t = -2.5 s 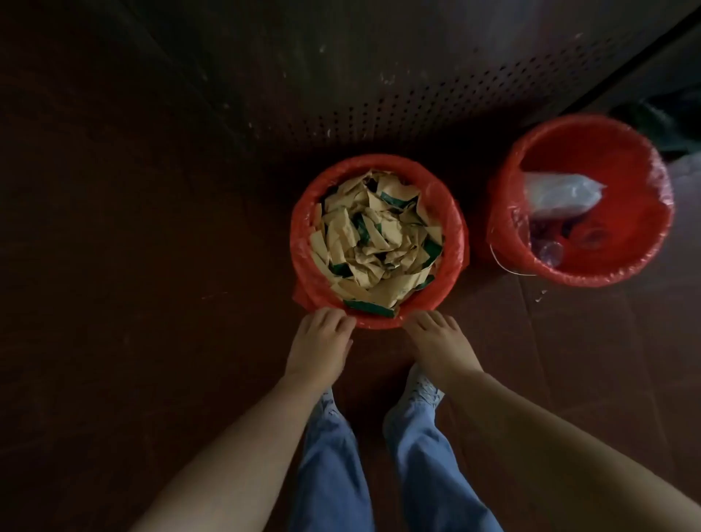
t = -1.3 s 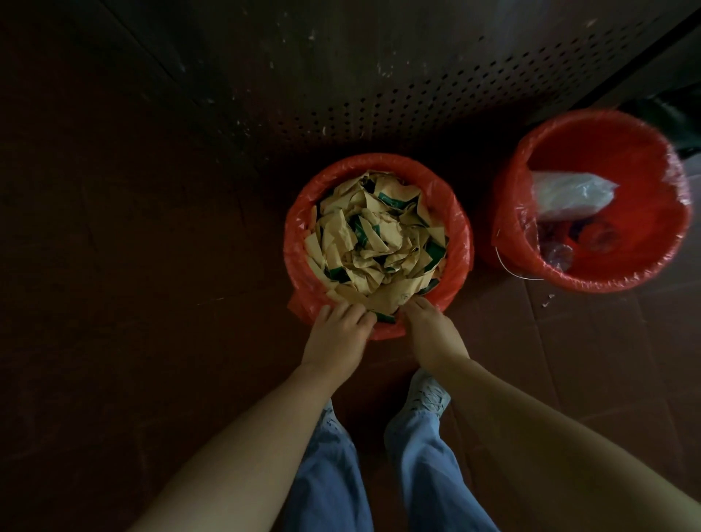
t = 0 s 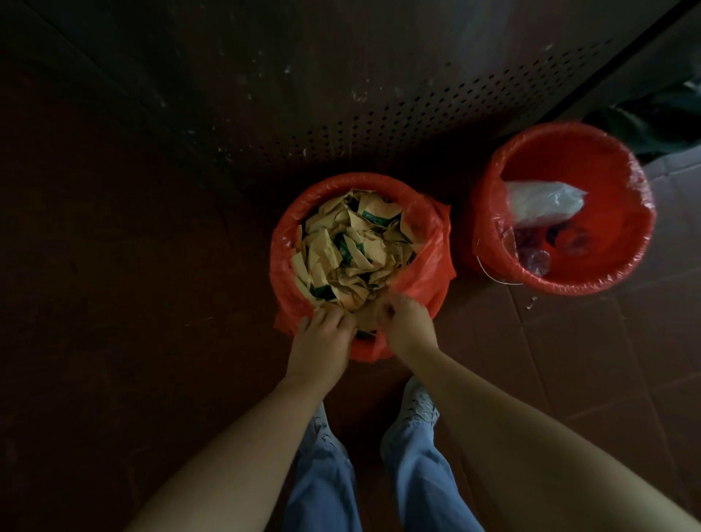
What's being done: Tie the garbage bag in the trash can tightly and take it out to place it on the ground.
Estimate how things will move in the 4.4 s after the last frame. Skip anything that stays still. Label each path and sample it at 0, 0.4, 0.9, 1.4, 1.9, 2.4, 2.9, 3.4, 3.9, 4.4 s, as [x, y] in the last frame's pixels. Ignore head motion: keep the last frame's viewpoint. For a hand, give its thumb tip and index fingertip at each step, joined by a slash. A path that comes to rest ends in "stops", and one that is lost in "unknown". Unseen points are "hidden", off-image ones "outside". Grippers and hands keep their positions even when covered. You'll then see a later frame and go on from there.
red garbage bag of paper scraps: [360, 261] [362, 266] [348, 268] [344, 269] [350, 266] [348, 265] [348, 250] [349, 259] [346, 254] [357, 256]
left hand: [350, 328]/[349, 320] [321, 303]/[317, 286] [281, 297]/[276, 294] [291, 285]/[299, 286] [281, 284]/[251, 274] [278, 271]/[282, 270] [311, 220]/[321, 232] [363, 255]/[368, 258] [321, 233]/[318, 247] [283, 245]/[273, 244]
right hand: [386, 310]/[381, 316] [423, 264]/[445, 251] [361, 253]/[356, 252] [357, 280]/[356, 271] [375, 275]/[378, 268] [394, 259]/[397, 272] [385, 228]/[383, 248] [363, 265]/[341, 246] [363, 241]/[373, 245] [438, 239]/[449, 233]

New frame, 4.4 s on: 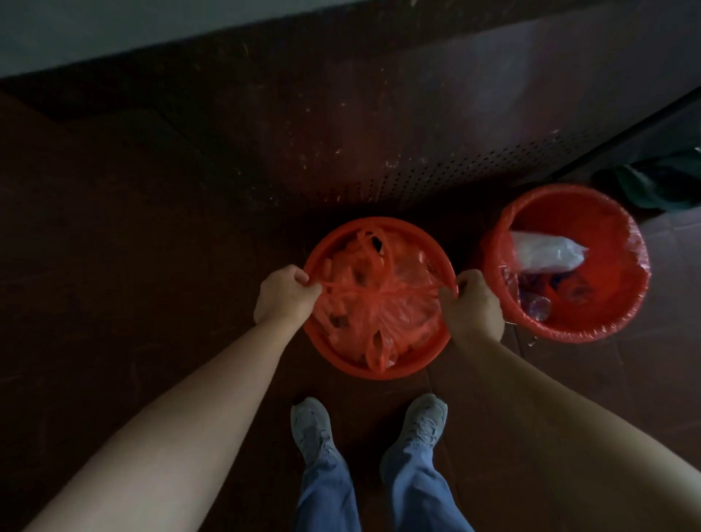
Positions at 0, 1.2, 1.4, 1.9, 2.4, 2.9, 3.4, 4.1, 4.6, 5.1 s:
red garbage bag of paper scraps: [379, 296] [377, 293] [379, 294] [379, 295] [382, 296] [385, 296] [385, 296] [380, 292] [379, 294] [431, 265]
left hand: [317, 282]/[308, 279] [374, 330]/[378, 327] [382, 323]/[378, 326] [356, 303]/[347, 308] [327, 288]/[321, 278] [331, 287]/[327, 277] [355, 304]/[357, 301] [348, 340]/[359, 317] [313, 339]/[310, 313] [359, 327]/[354, 291]
right hand: [450, 288]/[459, 283] [390, 318]/[368, 314] [389, 327]/[366, 320] [406, 297]/[399, 285] [449, 291]/[459, 271] [463, 295]/[457, 303] [436, 324]/[425, 312] [392, 308]/[392, 313] [386, 284]/[393, 294] [590, 236]/[550, 253]

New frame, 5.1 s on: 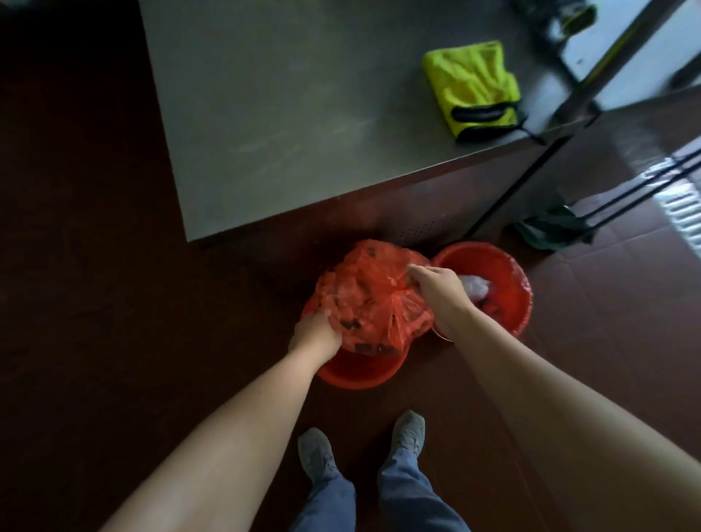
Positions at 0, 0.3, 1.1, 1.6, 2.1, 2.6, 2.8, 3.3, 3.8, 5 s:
red garbage bag of paper scraps: [376, 297] [460, 294] [678, 392] [580, 379] [575, 360] [557, 342] stops
left hand: [336, 326]/[333, 312] [394, 316]/[387, 297] [580, 361]/[568, 341] [529, 371]/[526, 358] [520, 333]/[519, 323] [476, 314]/[474, 303] [467, 339]/[467, 325] [462, 329]/[463, 330] [470, 325]/[468, 314] [464, 312]/[464, 312]
right hand: [405, 272]/[399, 279] [509, 283]/[502, 286] [686, 388]/[675, 396] [590, 405]/[585, 407] [586, 367]/[590, 365] [515, 321]/[512, 318] [486, 339]/[482, 331] [490, 338]/[482, 335] [500, 310]/[499, 312] [505, 303]/[506, 307]

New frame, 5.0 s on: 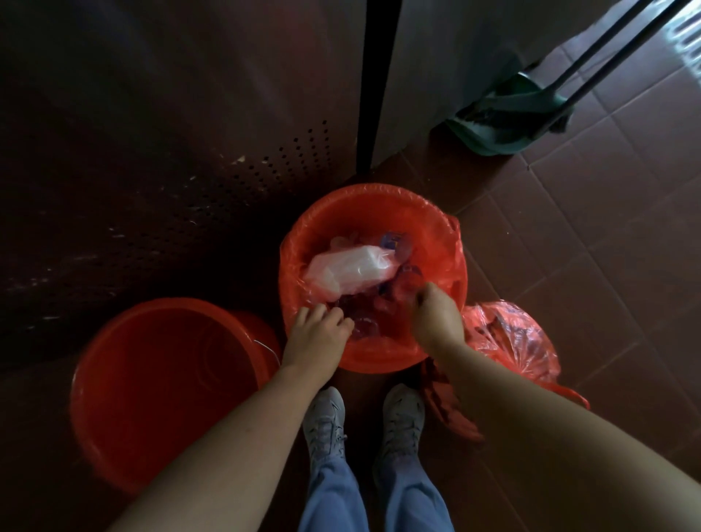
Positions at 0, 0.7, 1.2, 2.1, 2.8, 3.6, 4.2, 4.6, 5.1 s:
red garbage bag of plastic bottles: [372, 271] [368, 273] [347, 272] [353, 277] [371, 271] [378, 298] [376, 268] [377, 257] [380, 273]
left hand: [343, 330]/[345, 327] [305, 317]/[283, 301] [288, 291]/[292, 291] [301, 287]/[296, 285] [397, 265]/[402, 254] [386, 284]/[372, 292] [259, 212]/[238, 213] [233, 169]/[241, 182] [340, 207]/[369, 200]
right hand: [414, 293]/[417, 301] [443, 266]/[456, 260] [383, 278]/[377, 281] [404, 287]/[408, 309] [425, 250]/[389, 224] [384, 294]/[385, 284] [510, 213]/[530, 219] [556, 203]/[556, 193] [485, 273]/[468, 270]

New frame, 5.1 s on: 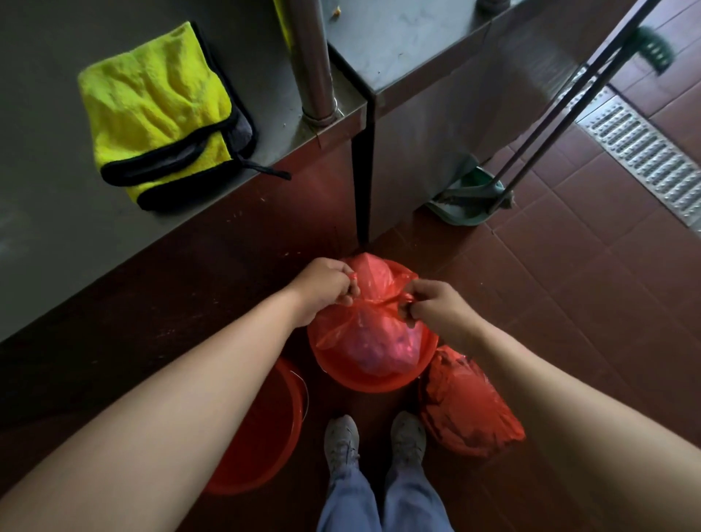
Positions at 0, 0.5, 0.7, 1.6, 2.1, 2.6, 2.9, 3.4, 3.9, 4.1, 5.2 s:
red garbage bag of paper scraps: [467, 403] [467, 403] [467, 403] [467, 403] [467, 403] [467, 403] [467, 403] [467, 403] [467, 403] [467, 403] [531, 422]
red garbage bag of plastic bottles: [368, 318] [363, 316] [367, 316] [385, 318] [370, 329] [386, 304] [396, 317] [428, 344] [528, 379] [623, 419] [622, 505]
left hand: [343, 289]/[355, 287] [328, 257]/[332, 254] [304, 263]/[308, 251] [384, 302]/[390, 292] [374, 309]/[368, 309] [317, 291]/[317, 289] [315, 296]/[323, 290] [395, 310]/[404, 316] [577, 387]/[601, 400] [626, 373]/[648, 391] [518, 416]/[503, 394]
right hand: [412, 316]/[401, 315] [403, 349]/[397, 353] [430, 367]/[421, 365] [407, 313]/[383, 289] [374, 317]/[364, 302] [458, 295]/[461, 273] [471, 317]/[473, 305] [481, 340]/[483, 332] [586, 357]/[587, 370] [675, 404]/[683, 407] [644, 516]/[648, 521]

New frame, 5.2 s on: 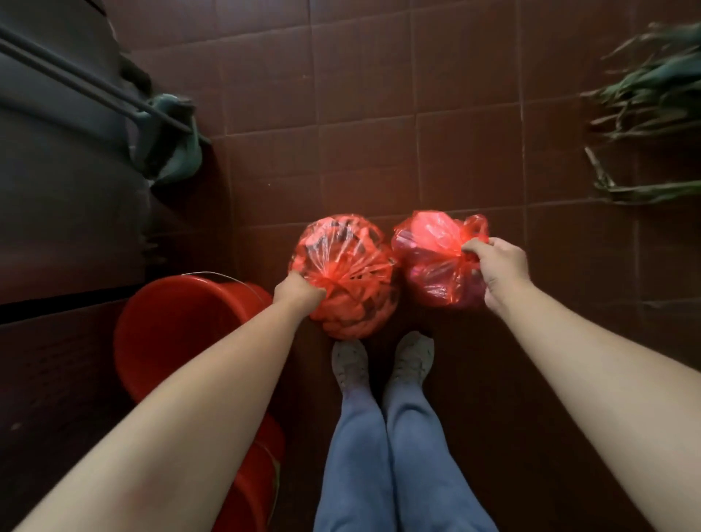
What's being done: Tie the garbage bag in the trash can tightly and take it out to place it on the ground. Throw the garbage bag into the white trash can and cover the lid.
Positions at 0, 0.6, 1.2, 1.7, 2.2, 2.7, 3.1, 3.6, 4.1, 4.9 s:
red garbage bag of paper scraps: [346, 275] [346, 277] [349, 276] [435, 251] outside hidden hidden hidden hidden hidden
red garbage bag of plastic bottles: [440, 260] [447, 260] [462, 273] outside hidden hidden hidden hidden hidden hidden
left hand: [326, 288]/[309, 282] [359, 260]/[346, 235] [369, 264]/[363, 248] [515, 309]/[511, 286] unknown
right hand: [460, 248]/[463, 249] [457, 265]/[460, 265] [485, 296]/[483, 296] outside unknown

